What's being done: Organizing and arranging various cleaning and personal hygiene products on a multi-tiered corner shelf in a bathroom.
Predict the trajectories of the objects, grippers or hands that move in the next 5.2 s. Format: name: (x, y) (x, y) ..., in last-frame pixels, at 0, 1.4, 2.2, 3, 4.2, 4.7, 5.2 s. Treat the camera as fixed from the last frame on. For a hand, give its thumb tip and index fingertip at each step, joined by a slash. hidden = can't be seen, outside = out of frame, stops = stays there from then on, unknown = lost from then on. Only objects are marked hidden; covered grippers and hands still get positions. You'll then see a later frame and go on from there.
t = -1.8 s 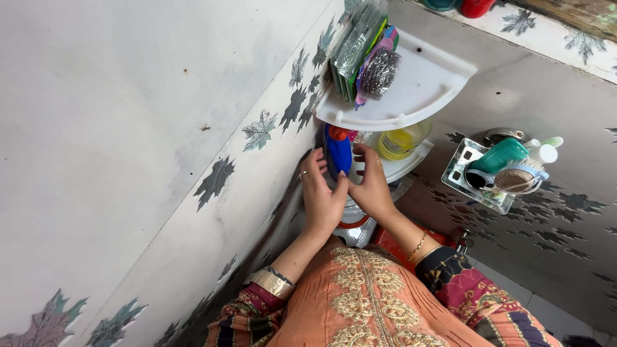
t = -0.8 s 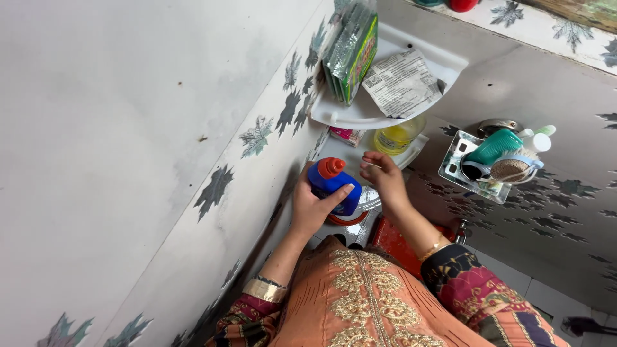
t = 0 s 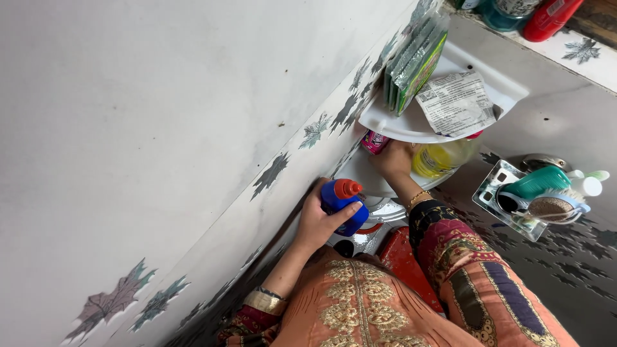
blue cleaner bottle with red cap: (345, 203) (343, 207) (343, 207) (373, 167) hidden (412, 165) (412, 165)
pink and white soap pack stack: (376, 143) (369, 146) (373, 162) (431, 196) (513, 178) (494, 95) (471, 88)
steel wool scrubber pack: (455, 103) (455, 103) (455, 103) (455, 103) (478, 119) (453, 80) (441, 76)
left hand: (358, 207)/(345, 191) (357, 208)/(342, 196) (358, 210)/(341, 197) (392, 172)/(364, 157) (460, 115)/(453, 110) (441, 85)/(438, 70) (434, 95)/(436, 67)
right hand: (371, 154)/(394, 135) (357, 167)/(389, 143) (362, 186)/(392, 151) (404, 225)/(447, 185) (473, 214)/(529, 167) (462, 139)/(508, 89) (444, 128)/(487, 81)

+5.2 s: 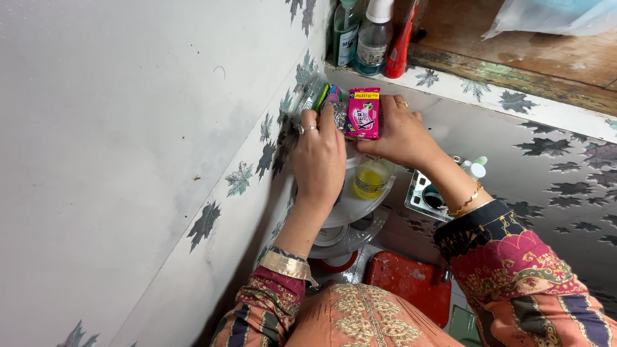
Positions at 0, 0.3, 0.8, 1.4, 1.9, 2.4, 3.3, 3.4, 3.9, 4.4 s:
left hand: (335, 126)/(328, 105) (356, 151)/(351, 122) (373, 162)/(378, 138) (364, 155)/(375, 135) (369, 149)/(368, 134) (367, 149)/(370, 135) (353, 157)/(349, 143) (337, 154)/(330, 143) (325, 142)/(317, 135) (337, 156)/(327, 148)
right hand: (358, 148)/(379, 104) (364, 159)/(391, 101) (378, 158)/(390, 147) (380, 152)/(387, 136) (380, 153)/(387, 140) (397, 138)/(403, 118) (399, 144)/(407, 129) (396, 148)/(401, 133) (373, 151)/(374, 133) (375, 150)/(393, 130)

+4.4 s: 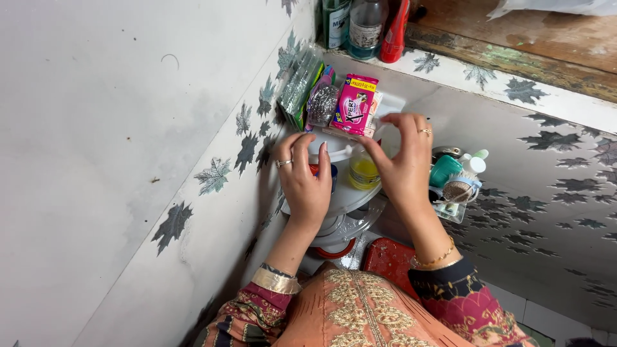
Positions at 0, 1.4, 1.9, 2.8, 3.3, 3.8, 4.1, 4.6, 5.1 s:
steel wool scrubber pack: (323, 100) (323, 100) (322, 102) (375, 70) (371, 46) (328, 47) (328, 49) (324, 55) (320, 60)
green scouring pad packs: (301, 91) (301, 91) (298, 86) (304, 85) (305, 86) (292, 100) (294, 98) (293, 96) (290, 95)
left hand: (323, 146)/(312, 137) (315, 141)/(299, 130) (298, 136)/(299, 108) (316, 124)/(290, 88) (306, 123)/(298, 102) (296, 133)/(285, 112) (297, 132)/(286, 110) (298, 130)/(285, 108) (297, 128)/(283, 105)
right hand: (363, 140)/(383, 119) (366, 145)/(392, 121) (318, 127)/(331, 81) (351, 82)/(412, 21) (355, 70)/(395, 29) (311, 63)/(347, 26) (314, 62)/(348, 37) (328, 65)/(343, 44) (325, 65)/(332, 46)

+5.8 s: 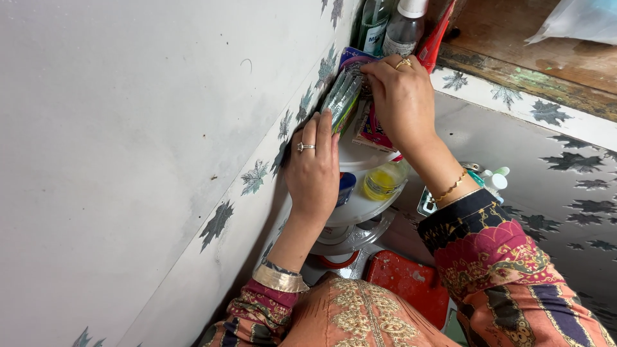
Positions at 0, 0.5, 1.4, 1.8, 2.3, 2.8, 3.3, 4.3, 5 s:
steel wool scrubber pack: (358, 69) (382, 75) stops
green scouring pad packs: (341, 100) (344, 106) (349, 108) (348, 108) (346, 108) (346, 110) (336, 116) stops
left hand: (337, 135)/(326, 111) (343, 139)/(325, 111) (341, 148)/(318, 126) (344, 145)/(321, 124) (346, 145)/(324, 123) (345, 148)/(324, 125) (340, 155)/(306, 129) (351, 167)/(349, 156) (365, 171)/(367, 144)
right hand: (372, 76)/(368, 70) (421, 128)/(420, 118) (406, 146)/(411, 133) (402, 147)/(407, 132) (397, 148)/(403, 134) (382, 154)/(402, 139) (398, 147)/(419, 125) (416, 125)/(412, 116) (410, 130)/(408, 120)

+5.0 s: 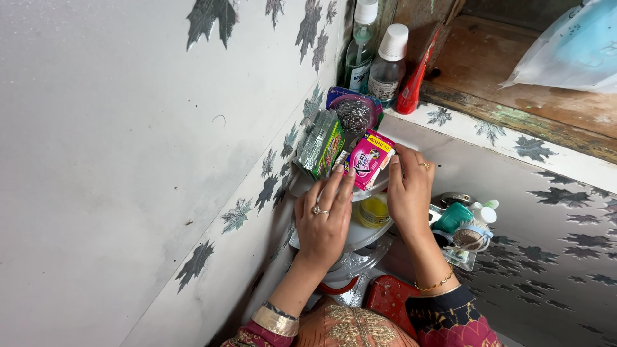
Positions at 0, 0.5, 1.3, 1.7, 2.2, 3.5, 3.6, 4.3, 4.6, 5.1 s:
left hand: (352, 198)/(350, 173) (355, 196)/(355, 178) (351, 196)/(338, 176) (351, 198)/(335, 174) (355, 204)/(345, 186) (359, 213)/(357, 186) (360, 212)/(360, 184) (347, 207)/(359, 182) (353, 209)/(366, 184) (360, 217)/(361, 199)
right hand: (394, 158)/(394, 147) (392, 157)/(389, 152) (421, 160)/(417, 149) (421, 164)/(412, 160) (383, 170)/(405, 141) (442, 148)/(440, 139) (402, 151)/(397, 138) (404, 155)/(402, 138) (386, 166)/(387, 146) (388, 198)/(380, 190)

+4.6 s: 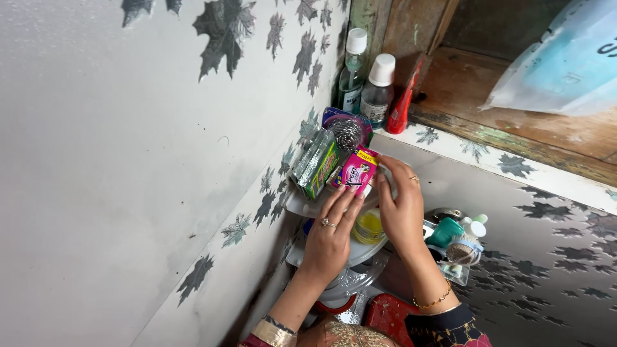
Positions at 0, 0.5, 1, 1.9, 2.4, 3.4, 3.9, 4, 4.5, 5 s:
blue cleaner bottle with red cap: (308, 227) (308, 227) (308, 227) (308, 227) (308, 227) (308, 227) (308, 227) (308, 227) (308, 227) (317, 264)
clear bottle of yellow liquid: (369, 226) (369, 226) (369, 226) (369, 226) (369, 226) (369, 226) (369, 226) (369, 226) (373, 221) (348, 222)
left hand: (348, 219)/(360, 195) (356, 227)/(356, 209) (361, 223)/(356, 203) (353, 236)/(347, 207) (357, 236)/(344, 199) (333, 222)/(316, 194) (306, 254)/(299, 240) (311, 256)/(299, 241) (323, 257)/(295, 230) (321, 258)/(314, 235)
right hand: (379, 177)/(379, 158) (382, 208)/(374, 200) (379, 212)/(376, 206) (374, 220)/(366, 200) (383, 201)/(378, 174) (383, 208)/(379, 188) (363, 235)/(360, 234) (363, 247)/(366, 247) (360, 229)/(400, 196) (347, 228)/(367, 192)

